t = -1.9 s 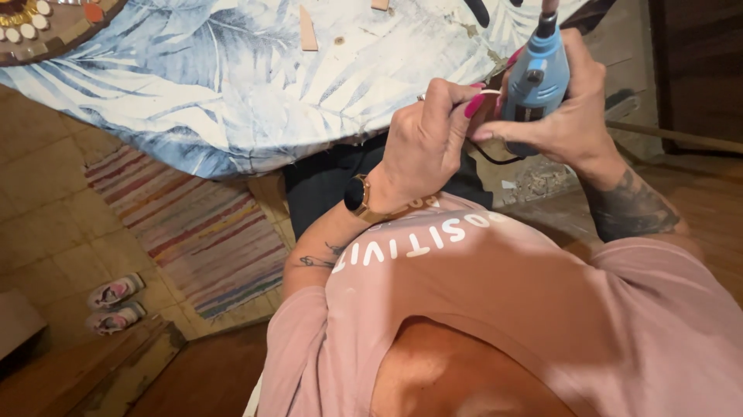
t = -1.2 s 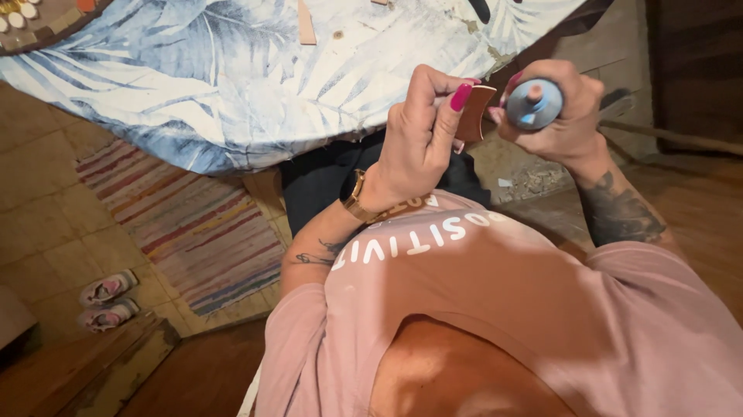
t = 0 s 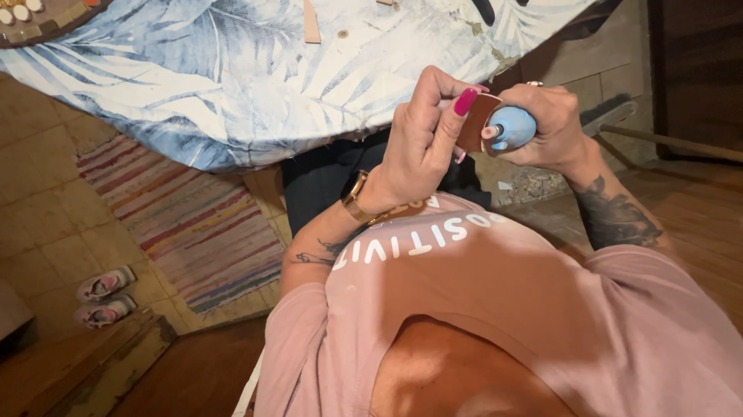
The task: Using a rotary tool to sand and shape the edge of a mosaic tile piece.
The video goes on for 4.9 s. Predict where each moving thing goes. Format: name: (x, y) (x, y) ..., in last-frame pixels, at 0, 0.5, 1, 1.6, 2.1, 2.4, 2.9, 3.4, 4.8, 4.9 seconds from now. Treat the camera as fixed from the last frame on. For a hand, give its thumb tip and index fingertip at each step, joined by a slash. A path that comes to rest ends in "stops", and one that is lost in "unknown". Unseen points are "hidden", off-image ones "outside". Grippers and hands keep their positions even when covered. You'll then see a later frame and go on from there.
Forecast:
blue rotary tool: (511, 127) (517, 122) (523, 115) (525, 119) (517, 129) (518, 127) (521, 122) (520, 121) (519, 124) (518, 128)
right hand: (487, 140)/(500, 110) (493, 134)/(505, 104) (497, 124)/(511, 96) (496, 128)/(510, 101) (495, 141)/(505, 111) (495, 141)/(507, 108) (496, 135)/(508, 105) (495, 137)/(506, 104) (496, 139)/(504, 105) (496, 141)/(501, 111)

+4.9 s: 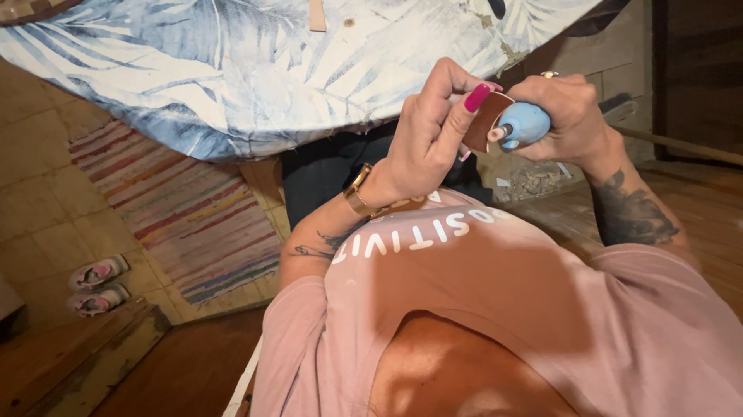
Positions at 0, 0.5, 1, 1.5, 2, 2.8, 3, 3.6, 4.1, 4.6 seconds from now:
blue rotary tool: (524, 124) (521, 128) (521, 128) (519, 132) (517, 136) (516, 133) (516, 134) (526, 127) (538, 61) (517, 42)
curved reddish-brown tile piece: (483, 120) (482, 119) (481, 115) (482, 115) (480, 112) (478, 113) (477, 113) (476, 105) (418, 69) (368, 34)
left hand: (475, 100)/(484, 93) (476, 98)/(479, 89) (476, 95)/(479, 90) (477, 94)/(479, 86) (472, 94)/(477, 85) (472, 94)/(475, 86) (470, 95)/(474, 87) (464, 88)/(465, 78) (449, 87)/(418, 59) (401, 39)/(396, 31)
right hand: (501, 137)/(508, 106) (504, 144)/(504, 111) (503, 148)/(501, 111) (499, 148)/(499, 115) (500, 152)/(498, 120) (499, 152)/(497, 115) (498, 152)/(498, 118) (490, 141)/(506, 110) (483, 93)/(518, 43) (469, 84)/(499, 29)

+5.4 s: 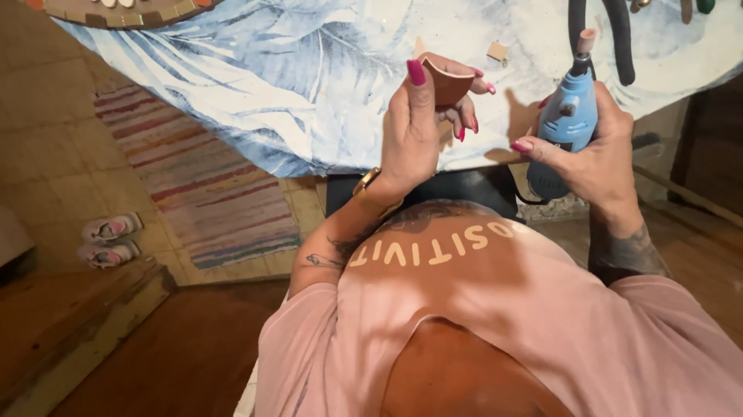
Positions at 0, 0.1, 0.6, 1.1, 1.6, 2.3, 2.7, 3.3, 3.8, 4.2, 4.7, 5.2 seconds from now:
blue rotary tool: (567, 122) (566, 122) (567, 123) (567, 124) (569, 124) (566, 123) (564, 118) (565, 120) (603, 123) (584, 140) (565, 148) (564, 145)
curved reddish-brown tile piece: (448, 83) (447, 87) (444, 88) (456, 97) (454, 98) (459, 106) (451, 90) (454, 95) (499, 113) (549, 135) (554, 148) (548, 146)
left hand: (415, 72)/(472, 77) (412, 74)/(472, 78) (473, 92)/(481, 90) (430, 77)/(484, 59) (390, 105)/(488, 61) (433, 82)/(482, 82) (398, 95)/(474, 31) (375, 104)/(493, 51) (502, 119)/(495, 113) (543, 131)/(544, 106) (546, 128)/(560, 125) (537, 124)/(556, 126)
right hand: (515, 146)/(547, 105) (515, 149)/(544, 108) (517, 150)/(546, 112) (517, 149)/(550, 114) (519, 151)/(551, 115) (516, 148)/(546, 110) (516, 143)/(547, 108) (517, 146)/(545, 106) (556, 136)/(586, 107) (542, 136)/(576, 112) (527, 145)/(562, 126) (528, 141)/(560, 122)

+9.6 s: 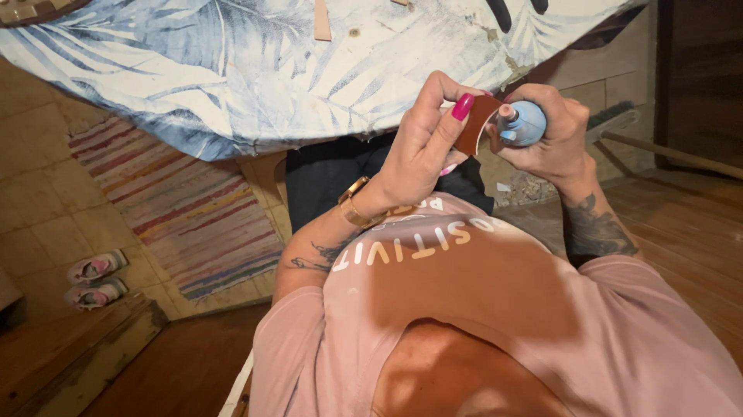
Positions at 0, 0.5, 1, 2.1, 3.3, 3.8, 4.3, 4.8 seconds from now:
blue rotary tool: (522, 123) (522, 122) (519, 123) (522, 123) (512, 130) (508, 134) stops
curved reddish-brown tile piece: (476, 123) (476, 121) (475, 121) (475, 124) (469, 119) (469, 108) (463, 106) (467, 111)
left hand: (463, 112)/(478, 99) (464, 110)/(478, 98) (464, 109)/(478, 100) (463, 112)/(478, 100) (458, 107)/(474, 97) (459, 96)/(473, 82) (449, 96)/(464, 81) (454, 99)/(469, 84)
right hand: (490, 127)/(513, 100) (490, 126)/(512, 99) (490, 127)/(509, 100) (490, 128)/(512, 99) (490, 142)/(498, 109) (483, 145)/(494, 115) stops

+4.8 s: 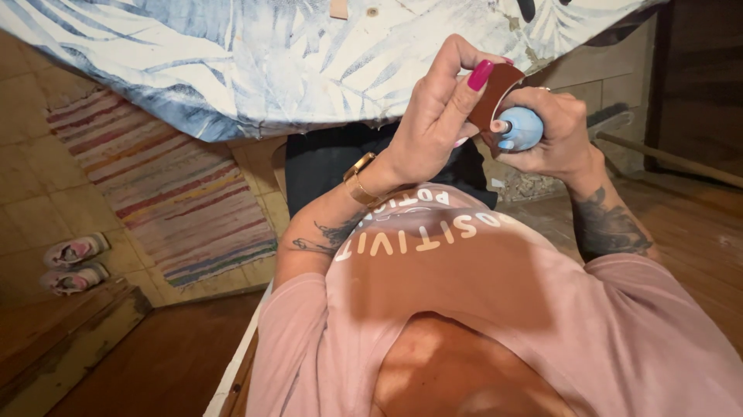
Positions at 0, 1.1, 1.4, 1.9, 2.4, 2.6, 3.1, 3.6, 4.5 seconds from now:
blue rotary tool: (519, 129) (530, 111) (525, 120) (538, 107) (523, 126) (540, 108) stops
left hand: (481, 81)/(496, 67) (486, 85)/(500, 77) (486, 85)/(496, 78) (485, 85)/(502, 77) (487, 87)/(499, 79) (487, 89)/(502, 80) (492, 87)/(507, 82) (492, 87)/(504, 83) (490, 89)/(496, 87)
right hand: (490, 137)/(506, 108) (497, 123)/(518, 83) (498, 134)/(512, 93) (503, 116)/(529, 81) (496, 140)/(507, 105) (505, 115)/(532, 83) (506, 119)/(531, 87) (506, 124)/(530, 93) (506, 120)/(529, 86)

